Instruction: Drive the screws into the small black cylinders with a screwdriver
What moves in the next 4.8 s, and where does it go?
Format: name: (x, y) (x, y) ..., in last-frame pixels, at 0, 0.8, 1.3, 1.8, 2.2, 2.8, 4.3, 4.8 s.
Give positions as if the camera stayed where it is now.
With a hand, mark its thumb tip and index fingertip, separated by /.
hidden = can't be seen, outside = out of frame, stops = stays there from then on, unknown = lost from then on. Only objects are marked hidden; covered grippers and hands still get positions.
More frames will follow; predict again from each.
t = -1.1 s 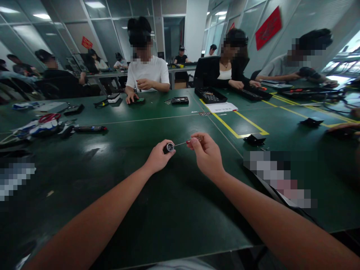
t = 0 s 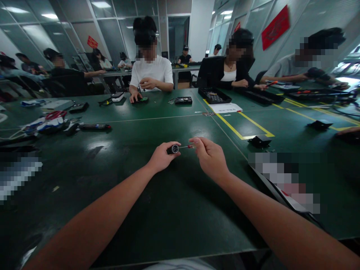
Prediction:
right hand: (195, 139)/(188, 142) (192, 146)/(186, 137) (190, 148)/(185, 139) (188, 148)/(186, 141) (190, 147)/(189, 143) (190, 144)/(191, 142) (194, 140)/(192, 142) (192, 141)/(191, 143)

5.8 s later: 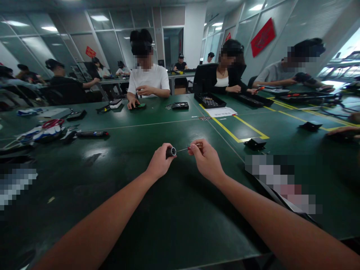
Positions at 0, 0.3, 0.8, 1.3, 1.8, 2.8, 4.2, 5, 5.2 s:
right hand: (191, 145)/(190, 148) (191, 146)/(190, 148) (191, 146)/(190, 147) (191, 146)/(190, 147) (193, 145)/(192, 147) (192, 144)/(191, 147) (195, 144)/(194, 144) (197, 140)/(195, 144) (191, 144)/(189, 147)

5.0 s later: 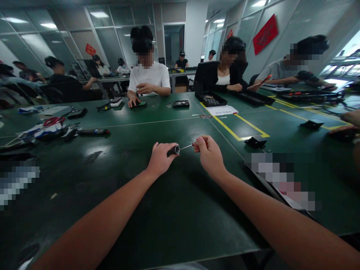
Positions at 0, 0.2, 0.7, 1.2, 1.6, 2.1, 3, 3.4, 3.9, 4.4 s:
right hand: (198, 137)/(196, 141) (192, 141)/(190, 144) (195, 140)/(193, 143) (198, 139)/(192, 142) (197, 138)/(190, 141) (197, 140)/(192, 140) (201, 136)/(198, 141) (200, 138)/(198, 140) (197, 139)/(196, 142) (200, 138)/(199, 140)

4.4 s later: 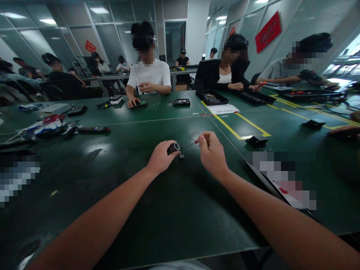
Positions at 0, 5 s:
small screwdriver with red and clear handle: (196, 142) (189, 148)
right hand: (200, 136)/(199, 139) (192, 142)/(191, 146)

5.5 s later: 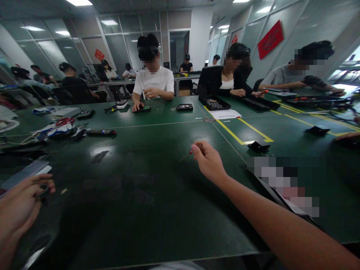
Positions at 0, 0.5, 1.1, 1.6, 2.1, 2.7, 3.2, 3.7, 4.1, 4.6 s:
small black cylinder with silver rim: (43, 194) (158, 152) (174, 156) stops
left hand: (54, 181)/(58, 178) (161, 158)/(165, 147) (177, 160)/(180, 151) stops

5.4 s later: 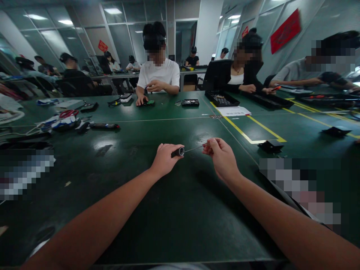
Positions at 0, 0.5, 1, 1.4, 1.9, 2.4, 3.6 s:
small screwdriver with red and clear handle: (202, 146) (196, 148) (197, 147) (198, 149) (196, 150) (196, 148) (211, 138)
small black cylinder with silver rim: (178, 151) (178, 151) (178, 151) (178, 151) (177, 151) (177, 152) (187, 159)
left hand: (181, 156)/(184, 147) (181, 155)/(183, 146) (182, 155)/(183, 146) (182, 157)/(184, 147) (182, 155)/(183, 147) (182, 156)/(183, 147) (189, 163)/(192, 160)
right hand: (208, 138)/(207, 142) (199, 143)/(198, 146) (200, 143)/(199, 144) (205, 141)/(198, 144) (203, 146)/(200, 141) (199, 145)/(199, 145) (220, 133)/(215, 136)

